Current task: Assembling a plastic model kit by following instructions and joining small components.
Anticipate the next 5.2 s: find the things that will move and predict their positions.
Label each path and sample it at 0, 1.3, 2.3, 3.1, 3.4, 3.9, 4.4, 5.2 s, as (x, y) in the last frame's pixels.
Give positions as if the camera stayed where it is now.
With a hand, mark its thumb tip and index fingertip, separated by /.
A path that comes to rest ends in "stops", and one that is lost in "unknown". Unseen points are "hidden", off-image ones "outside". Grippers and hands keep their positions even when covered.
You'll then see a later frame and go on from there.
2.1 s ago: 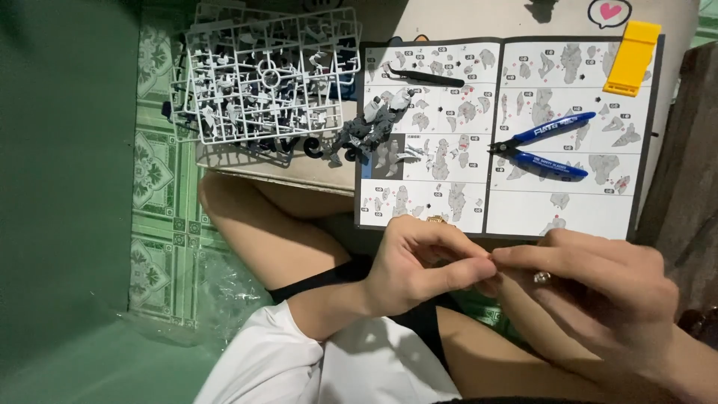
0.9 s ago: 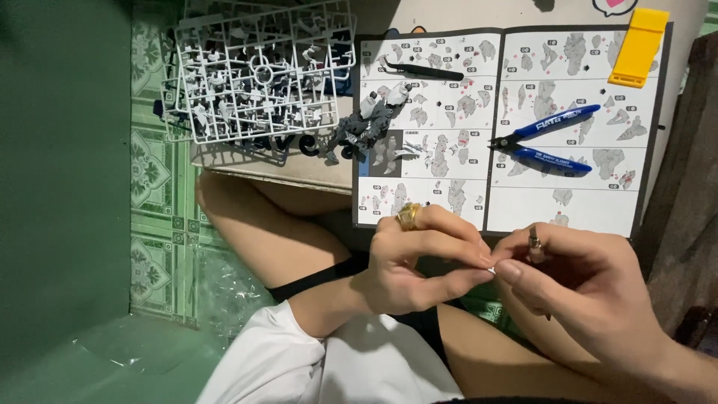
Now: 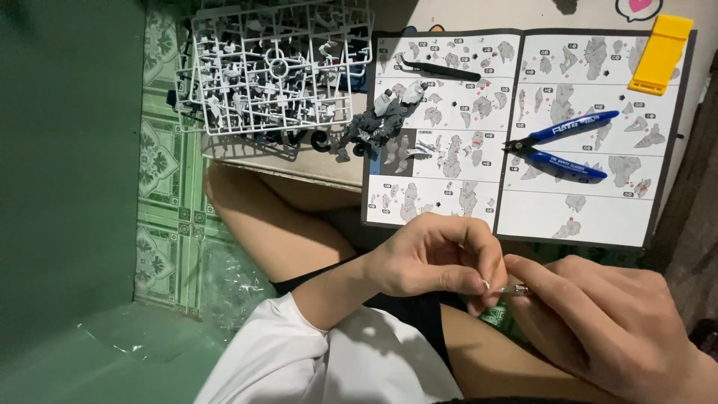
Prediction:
hobby knife with metal collet: (517, 290) (512, 289) (516, 287) (516, 284) (521, 280) (536, 275) (526, 278) (534, 265)
tiny white plastic model part: (487, 285) (495, 288) (500, 286) (501, 280) (507, 274) (514, 268) (513, 271) (505, 256)
left hand: (473, 281)/(475, 281) (478, 287)/(481, 284) (479, 283)/(488, 283) (482, 280)/(485, 272) (488, 277)/(500, 264) (502, 276)/(507, 263) (510, 285)/(491, 277) (493, 264)/(496, 256)
right hand: (514, 305)/(520, 263) (515, 295)/(510, 252) (517, 288)/(513, 247) (516, 290)/(511, 248) (517, 283)/(515, 243) (531, 276)/(527, 237) (523, 283)/(529, 264) (545, 276)/(530, 240)

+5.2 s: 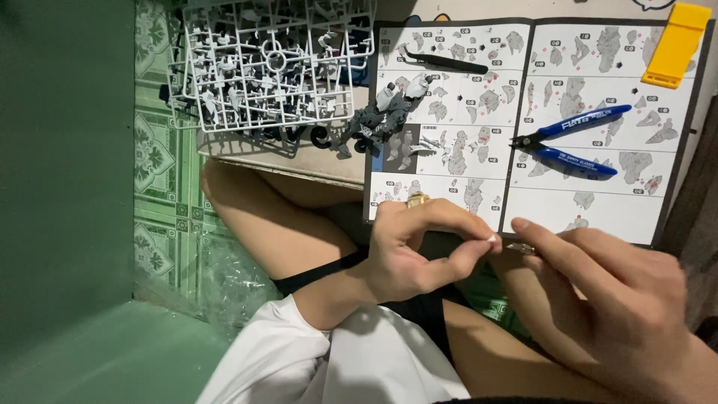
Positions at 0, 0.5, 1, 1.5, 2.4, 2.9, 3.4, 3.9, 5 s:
hobby knife with metal collet: (524, 248) (524, 270) (523, 273) (522, 272) (517, 274) (516, 273) (516, 268) (534, 256) (605, 237)
tiny white plastic model part: (492, 239) (503, 268) (508, 267) (509, 264) (506, 269) (506, 267) (506, 261) (502, 246) (543, 244)
left hand: (481, 247)/(483, 239) (485, 269)/(495, 262) (486, 274)/(494, 260) (490, 274)/(495, 256) (484, 276)/(493, 261) (485, 275)/(492, 260) (484, 269)/(491, 254) (494, 259)/(494, 246) (549, 265)/(558, 242)
right hand: (535, 259)/(520, 222) (524, 283)/(528, 243) (522, 280)/(520, 240) (523, 278)/(519, 239) (520, 276)/(514, 241) (518, 269)/(512, 238) (515, 264)/(511, 231) (539, 250)/(533, 224) (567, 253)/(558, 238)

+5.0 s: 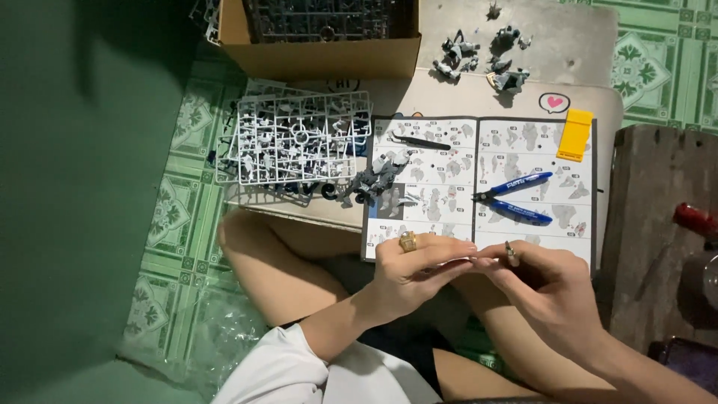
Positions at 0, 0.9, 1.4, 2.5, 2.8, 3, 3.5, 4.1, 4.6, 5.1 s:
hobby knife with metal collet: (512, 256) (489, 286) (486, 293) (486, 301) (489, 296) (490, 295) (491, 300) stops
tiny white plastic model part: (471, 258) (465, 280) (466, 282) (472, 293) (475, 288) (474, 287) (470, 292) stops
left hand: (471, 266)/(471, 248) (456, 278)/(458, 282) (457, 277)/(461, 286) (461, 288)/(464, 291) (463, 285)/(469, 287) (462, 283)/(468, 285) (459, 286)/(464, 289) (460, 297)/(463, 294) stops
right hand: (491, 268)/(486, 259) (489, 297)/(487, 283) (489, 302)/(492, 287) (491, 313)/(492, 291) (491, 306)/(490, 286) (492, 304)/(492, 285) (491, 311)/(492, 292) (491, 313)/(493, 288) (490, 312)/(490, 290) (487, 307)/(488, 287)

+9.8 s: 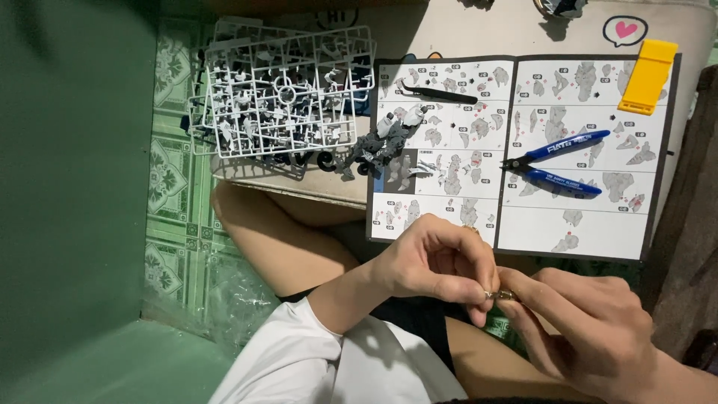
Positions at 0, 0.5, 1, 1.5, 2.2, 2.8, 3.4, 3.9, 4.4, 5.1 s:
hobby knife with metal collet: (505, 295) (508, 296) (506, 292) (506, 294) (505, 293) (507, 293) (541, 253) (530, 196) stops
left hand: (472, 293)/(475, 289) (473, 290)/(477, 289) (475, 289)/(477, 287) (474, 292)/(477, 289) (474, 289)/(477, 287) (472, 287)/(475, 285) (455, 262)/(462, 258) (419, 190)/(419, 181) (447, 173)/(447, 163) (468, 172)/(464, 165)
right hand: (504, 299)/(503, 275) (507, 296)/(506, 273) (505, 299)/(504, 275) (506, 298)/(505, 273) (506, 299)/(502, 272) (505, 296)/(502, 275) (542, 256)/(531, 237) (530, 208)/(537, 201) (521, 212)/(526, 203) (528, 212)/(528, 204)

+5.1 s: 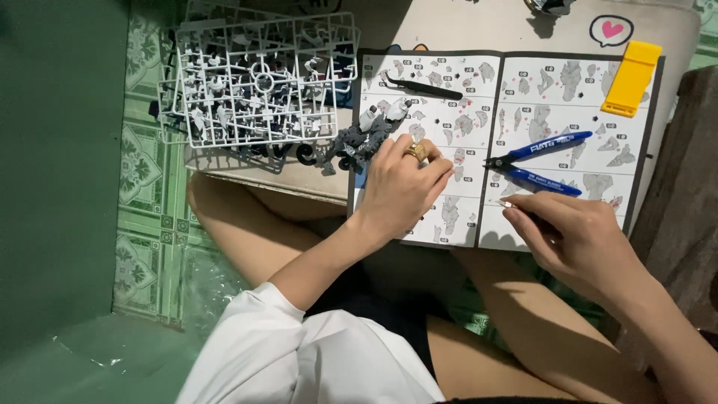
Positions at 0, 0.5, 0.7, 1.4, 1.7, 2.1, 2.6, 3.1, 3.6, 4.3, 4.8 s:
hobby knife with metal collet: (508, 204) (500, 266) (500, 272) (503, 282) (500, 283) (500, 281) (502, 276) (503, 283) (500, 287) (496, 285) (495, 281)
tiny white plastic model part: hidden (466, 249) (475, 261) (485, 279) (481, 280) (483, 278) (486, 277) (482, 281) stops
left hand: (450, 174)/(447, 167) (454, 259)/(456, 247) (460, 273)/(466, 262) (466, 290)/(467, 277) (467, 292)/(468, 282) (467, 292)/(469, 281) (471, 291)/(473, 277) (461, 284)/(463, 280) (466, 290)/(466, 287) (462, 286)/(463, 281) (463, 286)/(464, 281)
right hand: (509, 217)/(510, 209) (505, 279)/(495, 250) (504, 283)/(496, 248) (499, 286)/(499, 252) (505, 287)/(497, 252) (501, 282)/(493, 249) (502, 278)/(495, 247) (504, 284)/(499, 258) (502, 284)/(494, 254) (496, 285)/(488, 256) (494, 282)/(488, 256)

